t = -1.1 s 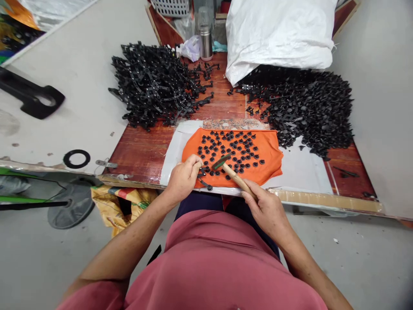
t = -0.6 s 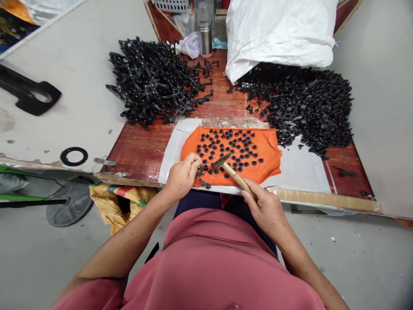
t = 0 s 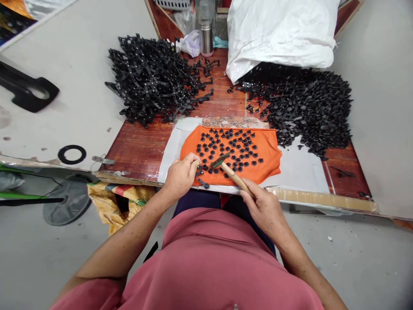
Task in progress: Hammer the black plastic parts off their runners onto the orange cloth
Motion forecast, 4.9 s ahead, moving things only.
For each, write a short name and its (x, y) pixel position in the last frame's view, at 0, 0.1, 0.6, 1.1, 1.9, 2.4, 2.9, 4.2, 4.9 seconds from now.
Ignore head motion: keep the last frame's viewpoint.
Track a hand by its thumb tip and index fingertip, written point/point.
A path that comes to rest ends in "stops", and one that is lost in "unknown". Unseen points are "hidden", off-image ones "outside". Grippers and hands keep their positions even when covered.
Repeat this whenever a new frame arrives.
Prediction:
wooden-handled hammer: (239, 182) (240, 181) (241, 177) (237, 183) (282, 177) (278, 178) (284, 167) (299, 183) (299, 183)
white woven sack: (282, 33) (282, 33) (282, 33) (282, 33) (282, 33) outside outside outside outside
right hand: (243, 191)/(237, 179) (245, 190)/(239, 175) (243, 188)/(234, 169) (244, 191)/(230, 171) (291, 187)/(287, 169) (294, 181)/(286, 167) (301, 150)/(295, 143) (279, 88)/(280, 82) (294, 122)/(286, 117)

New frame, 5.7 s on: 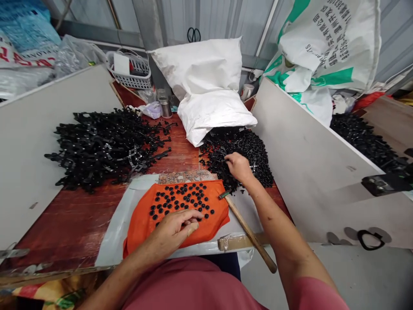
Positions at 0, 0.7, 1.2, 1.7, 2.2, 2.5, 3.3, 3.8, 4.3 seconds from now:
wooden-handled hammer: (247, 228) (247, 228) (247, 228) (242, 217) (225, 238) (212, 251) (210, 254) (210, 253) (201, 250)
black plastic runner piece: hidden (214, 192) (175, 235) (141, 244) (132, 241) (146, 240) (148, 235) stops
left hand: (199, 223)/(206, 219) (182, 200)/(187, 185) (174, 240)/(178, 246) (143, 247)/(142, 254) (130, 250)/(137, 241) (144, 245)/(149, 239) (158, 239)/(156, 241) (157, 240)/(156, 241) (158, 241)/(154, 244)
right hand: (228, 162)/(225, 160) (222, 194)/(226, 196) (185, 236)/(185, 223) (242, 222)/(246, 221) (221, 251)/(223, 249) (213, 264)/(211, 247) (212, 265)/(209, 249) (211, 265)/(207, 250) (207, 258)/(200, 238)

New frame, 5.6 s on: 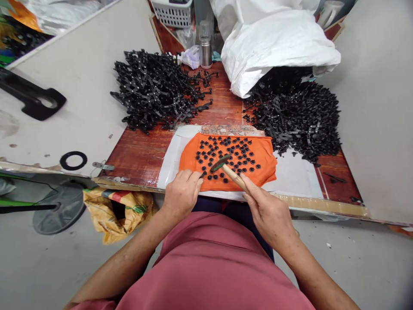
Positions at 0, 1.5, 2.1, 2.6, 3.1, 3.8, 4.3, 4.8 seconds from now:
wooden-handled hammer: (243, 184) (244, 190) (238, 189) (236, 188) (235, 187) (248, 182) (249, 190) (247, 192)
black plastic runner piece: (201, 176) (198, 178) (199, 178) (199, 179) (191, 181) (185, 166) (190, 165) (190, 166)
left hand: (201, 181)/(200, 181) (198, 182)/(197, 181) (198, 182)/(198, 181) (200, 183)/(199, 183) (181, 187)/(197, 191) (190, 169)/(188, 169) (196, 164)/(192, 166) (195, 166)/(192, 166)
right hand: (247, 195)/(241, 175) (250, 201)/(245, 184) (244, 198)/(237, 181) (241, 198)/(230, 178) (238, 192)/(225, 176) (253, 194)/(247, 174) (254, 198)/(248, 181) (251, 197)/(244, 180)

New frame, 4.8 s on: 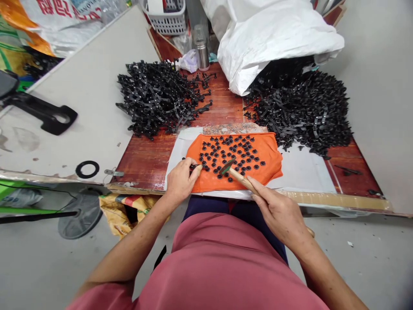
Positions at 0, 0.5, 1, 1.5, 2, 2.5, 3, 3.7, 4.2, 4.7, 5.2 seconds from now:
wooden-handled hammer: (253, 189) (241, 179) (243, 183) (244, 180) (251, 184) (248, 182) (242, 173) (235, 168) (242, 164) (291, 182) (289, 180)
black plastic runner piece: (194, 167) (193, 168) (190, 173) (188, 173) (186, 159) (186, 161) (186, 162) (186, 164) (185, 159) (134, 74) hidden
left hand: (199, 166)/(197, 167) (200, 167)/(197, 169) (186, 163)/(190, 165) (193, 181)/(195, 179) (197, 153)/(189, 147) (198, 152)/(190, 151) (198, 153)/(190, 152) (197, 154)/(188, 156) (196, 152)/(191, 152) (155, 71)/(137, 69) (276, 126)/(277, 131)
right hand: (257, 195)/(249, 178) (249, 186)/(234, 166) (247, 188)/(230, 169) (247, 184)/(233, 166) (255, 189)/(246, 171) (253, 186)/(243, 171) (243, 177)/(235, 161) (233, 171)/(224, 155) (248, 174)/(240, 154) (295, 191)/(290, 174) (294, 193)/(291, 174)

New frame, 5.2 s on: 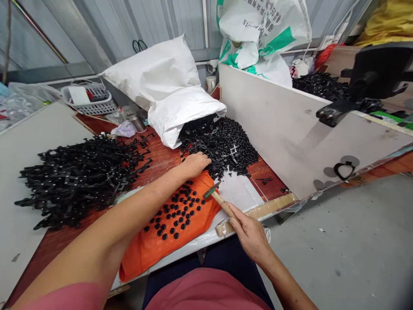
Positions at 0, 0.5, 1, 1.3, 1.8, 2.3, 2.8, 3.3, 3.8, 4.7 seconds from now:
wooden-handled hammer: (226, 208) (230, 210) (213, 209) (183, 236) (176, 252) (209, 227) (208, 227) (201, 229) (187, 225) (181, 221)
black plastic runner piece: hidden hidden (169, 226) (166, 263) (162, 279) (122, 242) (127, 239) (128, 240) (134, 239) (125, 249)
left hand: (204, 165)/(208, 168) (203, 158)/(204, 148) (165, 226)/(180, 219) (164, 259)/(174, 248) (159, 275)/(163, 272) (130, 239)/(133, 235) (136, 237)/(139, 235) (136, 237)/(139, 235) (140, 236)/(147, 233) (119, 242)/(136, 227)
right hand: (234, 219)/(226, 202) (235, 217)/(228, 203) (208, 222)/(206, 212) (177, 253)/(176, 248) (171, 270)/(168, 267) (205, 241)/(205, 224) (204, 241)/(205, 223) (200, 240)/(197, 226) (191, 233)/(184, 218) (183, 226)/(165, 214)

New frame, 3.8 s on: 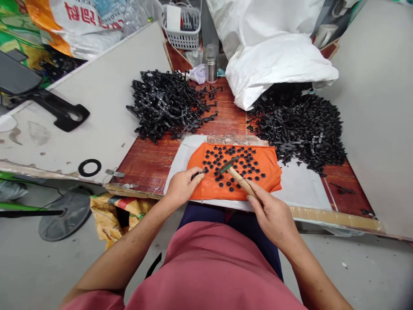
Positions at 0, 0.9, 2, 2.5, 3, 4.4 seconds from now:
wooden-handled hammer: (247, 188) (241, 182) (256, 185) (250, 182) (243, 175) (243, 177)
black plastic runner piece: (196, 174) (192, 178) (192, 165) (191, 165) (185, 167) (189, 171)
left hand: (203, 175)/(204, 175) (190, 170)/(201, 166) (195, 167)/(194, 165) (196, 169)/(197, 161) (189, 164)/(192, 160) (201, 159)/(198, 162)
right hand: (251, 197)/(245, 181) (240, 186)/(228, 168) (261, 195)/(256, 177) (254, 190)/(247, 173) (244, 180)/(238, 164) (245, 181)/(236, 163)

